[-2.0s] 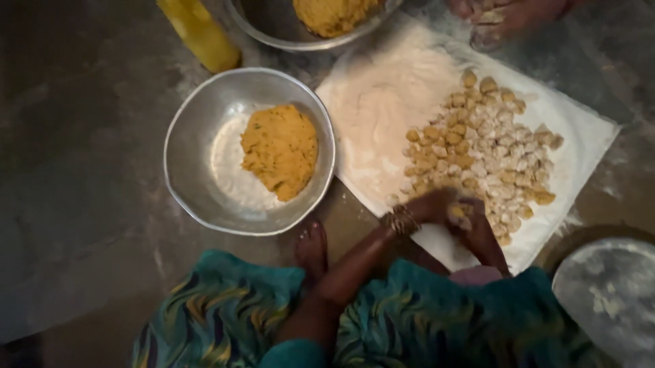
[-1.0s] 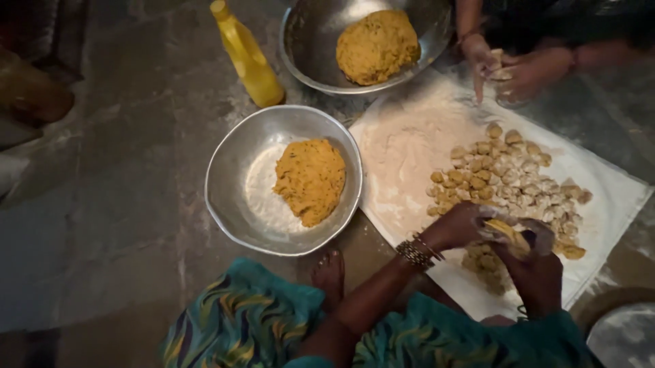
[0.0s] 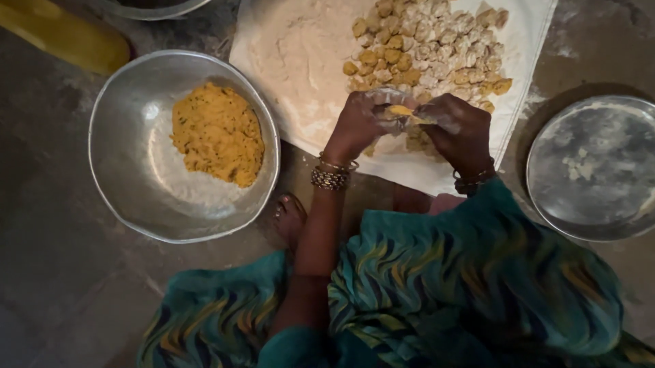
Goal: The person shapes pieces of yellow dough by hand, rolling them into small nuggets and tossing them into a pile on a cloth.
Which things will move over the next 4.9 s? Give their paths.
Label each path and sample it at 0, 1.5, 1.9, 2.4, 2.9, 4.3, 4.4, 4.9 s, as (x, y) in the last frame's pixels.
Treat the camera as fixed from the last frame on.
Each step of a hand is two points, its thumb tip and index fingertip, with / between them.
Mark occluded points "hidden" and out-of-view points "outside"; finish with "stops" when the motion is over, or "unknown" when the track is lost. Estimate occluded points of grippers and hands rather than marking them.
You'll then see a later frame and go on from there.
yellow dough piece: (404, 112) (428, 114) (426, 116) (378, 110) (424, 120) (432, 122) (431, 123) (421, 122)
left hand: (403, 127)/(403, 104) (428, 124)/(428, 99) (419, 128)/(418, 104) (383, 121)/(387, 108) (421, 123)/(422, 112) (422, 136)/(422, 94) (429, 139)/(429, 101) (424, 129)/(434, 117)
right hand: (422, 123)/(422, 112) (424, 124)/(443, 102) (427, 127)/(433, 110) (464, 101)/(466, 99) (425, 134)/(433, 119) (430, 139)/(446, 113) (425, 139)/(443, 114) (466, 113)/(457, 102)

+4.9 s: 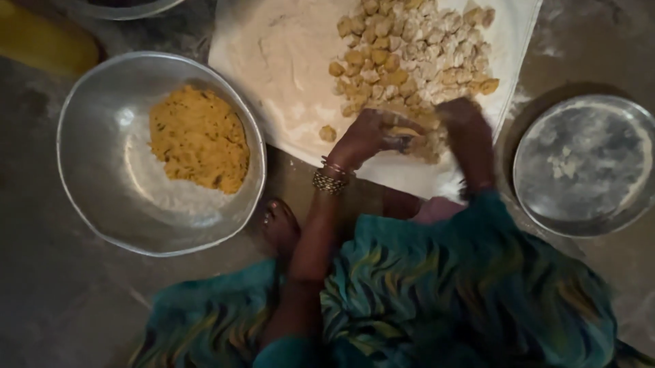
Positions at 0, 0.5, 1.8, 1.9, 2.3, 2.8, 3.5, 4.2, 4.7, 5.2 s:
yellow dough piece: (405, 132) (431, 128) (423, 124) (426, 125) (409, 129) (430, 120) hidden hidden hidden hidden
small yellow dough lump: hidden hidden hidden hidden hidden hidden hidden hidden (118, 195) (229, 102)
left hand: (409, 139)/(419, 126) (419, 142)/(420, 122) (428, 137)/(428, 107) (426, 136)/(425, 108) (414, 141)/(416, 120) (434, 136)/(436, 103) unknown
right hand: (449, 121)/(439, 110) (441, 133)/(448, 100) (431, 136)/(438, 116) (425, 140)/(440, 116) (433, 140)/(431, 131) (450, 129)/(444, 120) (425, 144)/(424, 141) (433, 140)/(432, 136) (438, 128)/(429, 122) (441, 134)/(432, 128)

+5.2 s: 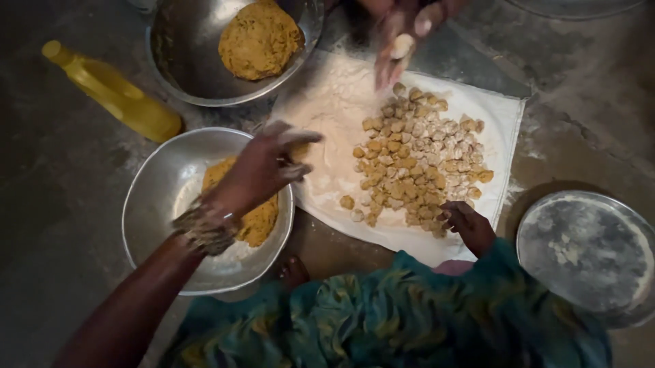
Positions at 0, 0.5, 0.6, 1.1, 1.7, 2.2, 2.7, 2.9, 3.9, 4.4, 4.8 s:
small yellow dough lump: (299, 151) (362, 130) (352, 158) hidden hidden hidden hidden hidden hidden hidden hidden
yellow dough log: hidden hidden hidden hidden hidden hidden hidden hidden (218, 221) (231, 257) (245, 228)
left hand: (313, 169)/(323, 136) (344, 108)/(367, 112) (335, 125)/(353, 124) (391, 186)/(394, 190) (388, 212)/(371, 205) (386, 202)/(381, 187) unknown
right hand: (451, 212)/(444, 208) (459, 222)/(451, 219) (463, 226)/(452, 225) (462, 243)/(454, 240) (456, 240)/(481, 219) (453, 238)/(463, 221) (421, 213)/(410, 200) (360, 219)/(344, 210) (222, 225)/(206, 205) (219, 218)/(209, 202) (253, 242)/(250, 233)

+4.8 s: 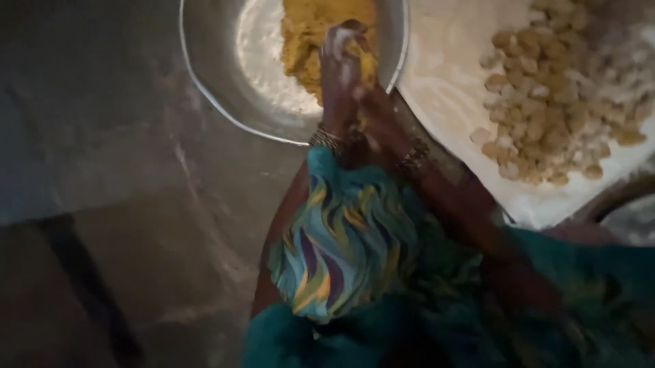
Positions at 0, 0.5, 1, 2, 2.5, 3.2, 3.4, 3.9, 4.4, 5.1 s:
yellow dough log: (362, 63) (357, 124) (420, 103) (457, 60) (419, 74) (424, 56) (416, 66) (409, 53) (418, 52) (460, 36)
left hand: (359, 54)/(363, 43) (356, 75)/(348, 46) (370, 59)/(363, 29) (462, 59)/(464, 40) (421, 20)/(438, 34) (442, 28)/(449, 22) (414, 1)/(431, 26) outside/(392, 9) outside (474, 51)/(477, 37)
right hand: (362, 86)/(355, 70) (346, 120)/(341, 111) (469, 108)/(406, 86) (433, 100)/(427, 97) (507, 83)/(434, 55) (408, 111)/(400, 110) (405, 113)/(403, 117) (401, 123)/(398, 107) (427, 91)/(444, 47) (432, 93)/(431, 80)

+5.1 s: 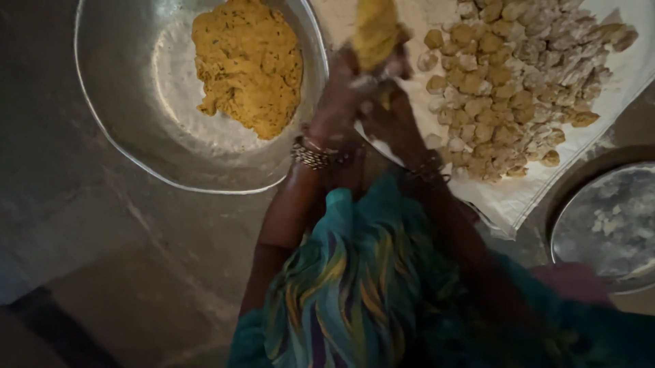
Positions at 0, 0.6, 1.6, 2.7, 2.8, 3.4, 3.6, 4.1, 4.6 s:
yellow dough log: (377, 43) (307, 53) (335, 108) (352, 164) (355, 176) (325, 188) (331, 190) (360, 136) (368, 57)
left hand: (390, 62)/(392, 45) (283, 6)/(308, 29) (291, 35)/(307, 79) (347, 87)/(346, 123) (344, 102)/(345, 131) (294, 137)/(331, 149) (315, 153)/(343, 147) (356, 68)/(360, 86) (361, 34)/(350, 10)
right hand: (365, 103)/(362, 89) (336, 121)/(327, 106) (340, 135)/(322, 90) (494, 214)/(508, 183) (513, 239)/(525, 208) (528, 285)/(535, 254) (527, 300)/(533, 267) (537, 316)/(542, 283) (541, 306)/(544, 275)

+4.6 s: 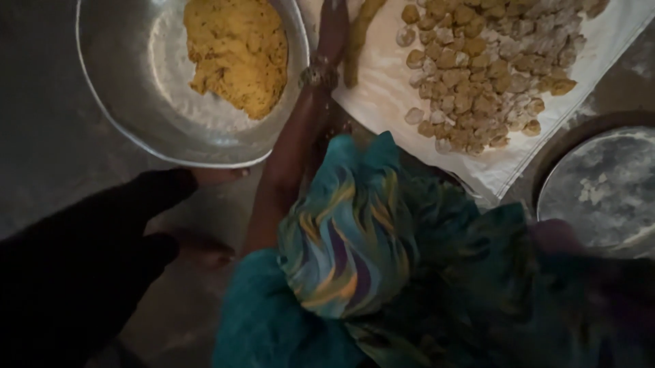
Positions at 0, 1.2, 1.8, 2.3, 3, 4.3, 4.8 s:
yellow dough log: (358, 36) (347, 7) (382, 43) (356, 82) (486, 49) (462, 99) (478, 123)
left hand: (351, 13)/outside (330, 1)/outside (384, 72)/(365, 47) (377, 42)/(377, 56) (487, 67)/(484, 30) (478, 62)/(473, 45) (473, 113)/(497, 95)
right hand: (528, 262)/(530, 235) (539, 261)/(541, 235) (560, 263)/(556, 231) (605, 298)/(593, 255) (480, 95)/(500, 68) (431, 142)/(433, 131) (464, 144)/(474, 127)

